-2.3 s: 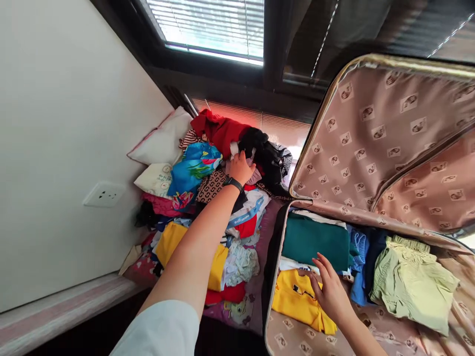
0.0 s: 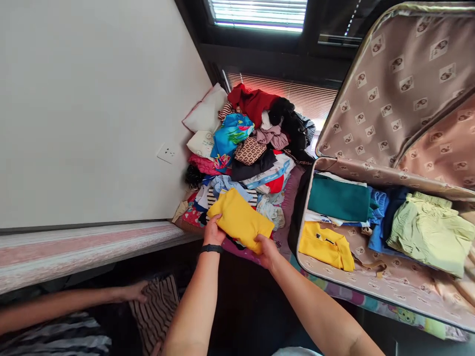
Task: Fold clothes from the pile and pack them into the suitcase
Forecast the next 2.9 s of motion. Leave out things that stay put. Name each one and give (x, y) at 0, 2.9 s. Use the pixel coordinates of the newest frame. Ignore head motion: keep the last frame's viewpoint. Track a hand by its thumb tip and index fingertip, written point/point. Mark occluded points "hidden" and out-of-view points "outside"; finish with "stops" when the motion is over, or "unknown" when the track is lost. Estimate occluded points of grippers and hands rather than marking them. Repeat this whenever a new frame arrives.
folded yellow garment: (240, 220) (342, 236)
left hand: (223, 214)/(222, 208) (275, 196)/(267, 185)
right hand: (253, 239)/(253, 234) (311, 228)/(308, 232)

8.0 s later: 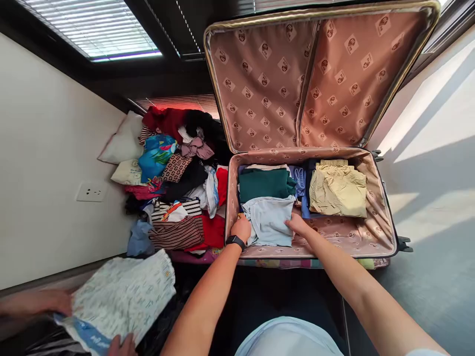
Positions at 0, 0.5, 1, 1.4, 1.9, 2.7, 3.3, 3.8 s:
pale blue denim shorts: (269, 220) (269, 219) (265, 231) stops
bright red garment: (222, 184) (222, 184) (222, 184) (217, 176) (219, 201) (248, 212) (278, 220) (258, 235)
left hand: (243, 220)/(242, 216) (260, 226)/(263, 211) (256, 233)/(257, 216) (242, 230)/(245, 227) (216, 225)/(222, 228) (229, 197)/(243, 191) (263, 212)/(269, 207) (246, 228)/(246, 217)
right hand: (283, 219)/(282, 214) (278, 221)/(281, 207) (270, 232)/(269, 215) (211, 188)/(212, 183) (212, 193)/(213, 188) (263, 207)/(271, 193) (299, 226)/(294, 212) (271, 243)/(267, 220)

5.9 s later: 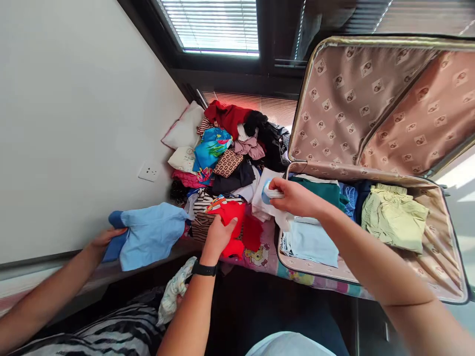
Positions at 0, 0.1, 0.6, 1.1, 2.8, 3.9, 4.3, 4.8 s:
bright red garment: (231, 220) (235, 226) (284, 230) hidden hidden (332, 308) (356, 328) (290, 264)
white underwear with blue waistband: (275, 203) (281, 205) (343, 201) (366, 215) (391, 233) (383, 306) (399, 305) (312, 235)
left hand: (237, 217)/(227, 211) (242, 217)/(230, 208) (298, 197)/(298, 207) unknown
right hand: (274, 203)/(272, 196) (282, 205)/(277, 198) (405, 187)/(379, 162) (431, 200)/(442, 200) (469, 248)/(444, 234) (360, 294)/(331, 251) (363, 275)/(341, 263) (325, 235)/(318, 224)

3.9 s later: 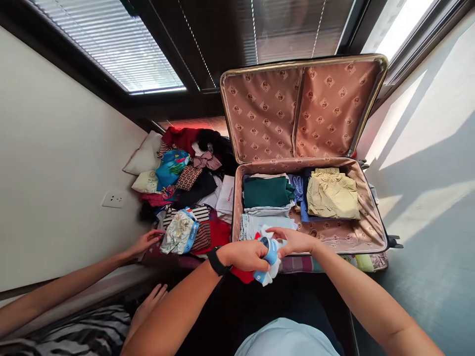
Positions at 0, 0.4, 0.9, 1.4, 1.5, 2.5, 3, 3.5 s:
bright red garment: (243, 273) (252, 283) (236, 255) (258, 240) (268, 237) (270, 233) (267, 230) (268, 229)
white underwear with blue waistband: (268, 258) (280, 255) (265, 225) (274, 206) stops
left hand: (267, 272)/(263, 276) (268, 265)/(272, 271) (245, 246)/(238, 250) (252, 228)/(259, 222) (253, 235)/(255, 229) (264, 245)/(267, 220) (265, 235)/(263, 227) (264, 246)/(262, 237)
right hand: (277, 260)/(266, 233) (289, 246)/(281, 242) (281, 223)/(277, 215) (263, 240)/(256, 232) (273, 225)/(268, 222) (279, 241)/(272, 220) (275, 242)/(272, 222) (290, 243)/(290, 234)

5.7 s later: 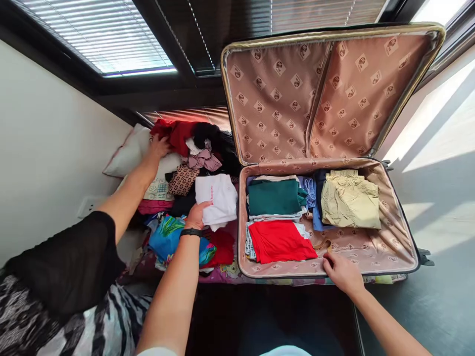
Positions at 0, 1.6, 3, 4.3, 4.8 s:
white shirt with pink lettering: (217, 199) (286, 209) (275, 198) stops
dark navy shorts: (183, 205) (183, 205) (183, 205) (177, 189) (194, 201)
left hand: (217, 198)/(217, 196) (265, 204)/(260, 202) (249, 202)/(250, 198) (171, 185)/(172, 180) (176, 182)/(183, 174)
right hand: (325, 260)/(324, 260) (318, 209)/(312, 198) (277, 208)/(280, 191) (278, 209)/(280, 193) (263, 188)/(253, 191)

